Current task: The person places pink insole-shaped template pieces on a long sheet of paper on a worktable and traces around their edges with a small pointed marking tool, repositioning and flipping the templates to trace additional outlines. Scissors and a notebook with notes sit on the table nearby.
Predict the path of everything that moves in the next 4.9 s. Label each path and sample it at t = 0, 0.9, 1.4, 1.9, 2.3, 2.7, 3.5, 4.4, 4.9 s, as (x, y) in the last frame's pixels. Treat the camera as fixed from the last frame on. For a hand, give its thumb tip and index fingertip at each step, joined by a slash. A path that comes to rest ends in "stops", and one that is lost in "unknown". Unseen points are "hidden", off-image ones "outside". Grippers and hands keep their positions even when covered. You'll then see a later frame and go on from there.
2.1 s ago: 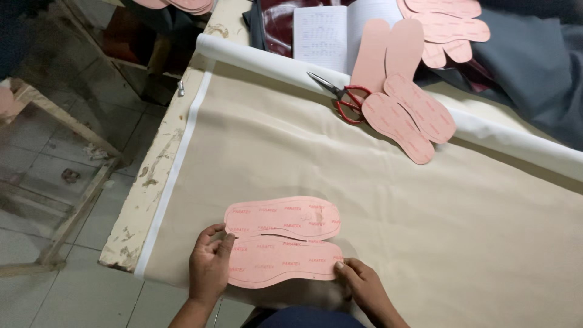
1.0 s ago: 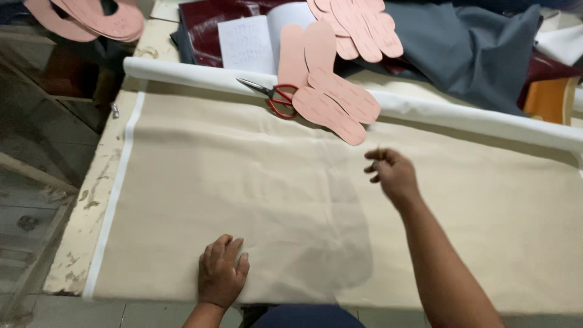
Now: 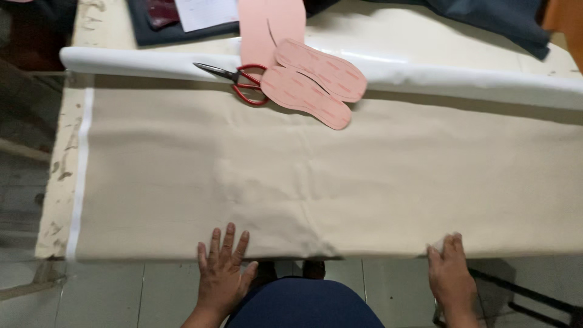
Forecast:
pink paired insole template: (314, 83) (314, 83) (314, 83) (272, 76) (262, 68) (273, 93) (393, 154) stops
pink paired insole template with dark marks: (271, 27) (271, 27) (271, 27) (258, 15) (255, 16) (267, 30) (342, 113) stops
red-handled scissors: (237, 78) (237, 78) (237, 78) (237, 78) (237, 78) (241, 114) (302, 176) (340, 125) (318, 55)
long beige sheet with white rolled end: (323, 164) (303, 160) (287, 164) (287, 164) (287, 164) (287, 164) (287, 164) (293, 134) (296, 137)
small thin marking tool: hidden hidden (388, 164) (325, 115) (312, 107) (318, 131) hidden hidden hidden
left hand: (254, 265)/(245, 234) (252, 229)/(242, 202) (235, 219)/(235, 205) (227, 156)/(231, 149) (238, 124)/(243, 123) (250, 141)/(255, 134) (285, 191)/(298, 188) (235, 17)/outside (231, 61)/(228, 33)
right hand: (432, 250)/(444, 239) (414, 202)/(429, 189) (375, 162)/(386, 155) (308, 114)/(312, 119) (294, 106)/(297, 110) (304, 136)/(306, 138) (323, 217)/(322, 209) (358, 150)/(358, 144) (346, 69)/(339, 52)

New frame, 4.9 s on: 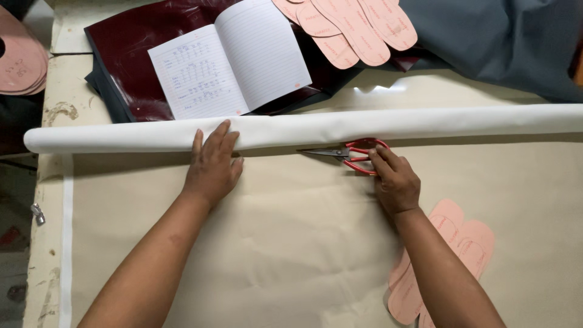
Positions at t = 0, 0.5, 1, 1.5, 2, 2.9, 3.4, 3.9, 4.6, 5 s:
pink paired insole template: (446, 262) (446, 262) (440, 266) (434, 212) (388, 151) stops
pink paired insole template with dark marks: (404, 284) (404, 284) (404, 284) (404, 284) (448, 264) outside (113, 319) (180, 275) (138, 294) (136, 296)
long beige sheet with white rolled end: (319, 228) (325, 218) stops
small thin marking tool: hidden hidden (453, 327) (500, 281) hidden hidden hidden hidden hidden (252, 272)
left hand: (241, 161)/(235, 132) (212, 280)/(201, 252) outside/(217, 300) outside/(219, 300) outside/(220, 299) outside/(146, 316) (156, 326)/(173, 320) (128, 317)/(111, 295) (122, 316)/(111, 299) (117, 320)/(108, 299)
right hand: (375, 163)/(368, 148) (457, 272)/(480, 264) (429, 319)/(459, 321) (467, 263)/(461, 255) (462, 224)/(495, 204) (271, 301)/(275, 292) (212, 316)/(223, 310) (267, 266)/(275, 247) (248, 277)/(254, 257) (246, 283)/(253, 261)

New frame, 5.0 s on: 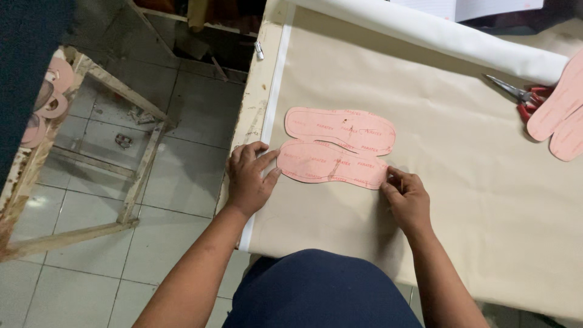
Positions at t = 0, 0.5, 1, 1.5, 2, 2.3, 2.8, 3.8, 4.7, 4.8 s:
small thin marking tool: (390, 177) hidden hidden hidden hidden hidden hidden (378, 112) (388, 189) (372, 190)
left hand: (279, 172)/(277, 153) (277, 175)/(276, 156) (278, 175)/(276, 157) (279, 175)/(278, 158) (323, 196)/(329, 175) (329, 197)/(330, 171) (335, 200)/(335, 181) (324, 178)/(346, 152) (315, 176)/(331, 154) (313, 174)/(331, 155)
right hand: (385, 183)/(390, 170) (384, 187)/(389, 172) (384, 188)/(389, 173) (384, 188)/(389, 173) (380, 178)/(386, 165) (319, 150)/(317, 146) (289, 146)/(291, 145) (378, 112)/(379, 111) (388, 195)/(389, 190) (374, 194)/(374, 190)

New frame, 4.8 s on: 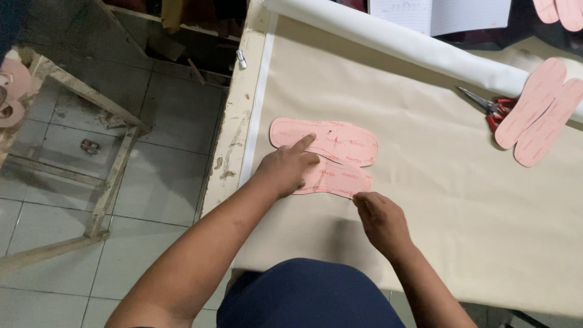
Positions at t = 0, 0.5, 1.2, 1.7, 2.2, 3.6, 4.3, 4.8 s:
pink paired insole template with dark marks: (323, 158) (323, 158) (323, 158) (323, 158) (323, 158) (454, 202) (438, 188) (423, 180)
small thin marking tool: (355, 198) hidden hidden (314, 138) (330, 154) hidden (485, 225) (467, 204)
left hand: (297, 182)/(314, 163) (294, 172)/(315, 155) (314, 203)/(317, 194) (303, 196)/(309, 173) (304, 193)/(310, 170) (296, 195)/(289, 158) (318, 199)/(309, 169) (365, 206)/(362, 187)
right hand: (357, 202)/(357, 198) (283, 192)/(278, 187) (276, 178)/(275, 177) (319, 138)/(318, 136) (331, 156)/(331, 153) (472, 237)/(469, 242) (468, 225)/(470, 212) (451, 207)/(458, 198)

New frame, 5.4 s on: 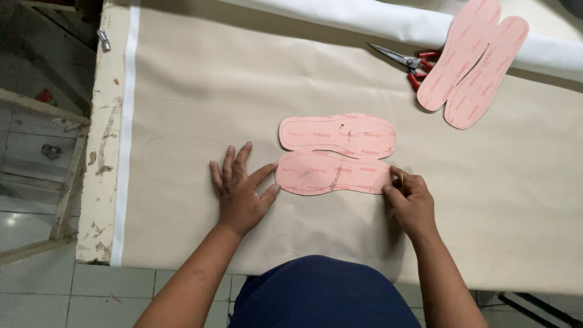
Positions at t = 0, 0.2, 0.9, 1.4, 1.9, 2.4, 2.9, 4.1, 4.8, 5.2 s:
small thin marking tool: (402, 181) (400, 179) (399, 181) (399, 181) (396, 181) (388, 163) hidden (303, 110) (394, 156) (396, 184)
left hand: (278, 189)/(276, 169) (278, 189)/(275, 171) (278, 188)/(270, 167) (277, 186)/(273, 172) (275, 187)/(273, 170) (332, 209)/(330, 181) (342, 216)/(340, 209) (327, 181)/(338, 155) (324, 186)/(347, 159) (320, 178)/(345, 162)
right hand: (386, 187)/(392, 169) (386, 188)/(392, 170) (386, 189)/(392, 172) (385, 188)/(391, 172) (383, 189)/(390, 171) (383, 167)/(384, 162) (297, 190)/(300, 189) (300, 114)/(299, 111) (396, 158)/(396, 155) (398, 189)/(400, 185)

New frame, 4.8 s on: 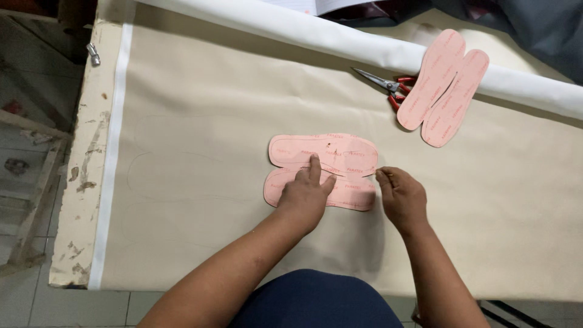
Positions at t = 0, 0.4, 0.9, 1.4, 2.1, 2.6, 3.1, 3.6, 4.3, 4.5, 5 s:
pink paired insole template with dark marks: (322, 171) (322, 171) (322, 171) (322, 171) (322, 171) (322, 171) (428, 196) (451, 203) (451, 209) (449, 210) (434, 191)
small thin marking tool: (376, 171) (379, 198) (364, 194) (347, 189) (358, 175) (405, 199) (445, 220) (481, 238) (484, 246) (482, 239) (479, 220)
left hand: (310, 201)/(332, 174) (307, 193)/(331, 177) (299, 194)/(322, 174) (307, 202)/(312, 190) (306, 200)/(311, 194) (302, 201)/(310, 191) (300, 194)/(299, 172) (304, 191)/(289, 167) (382, 193)/(379, 165) (402, 165)/(400, 137) (386, 144)/(391, 129)
right hand: (378, 174)/(378, 171) (381, 203)/(383, 199) (296, 216)/(291, 209) (334, 187)/(332, 184) (351, 174)/(352, 174) (372, 192)/(371, 188) (454, 229)/(462, 234) (474, 236)/(474, 240) (473, 247)/(474, 244) (474, 248)/(476, 249) (472, 229)/(469, 211)

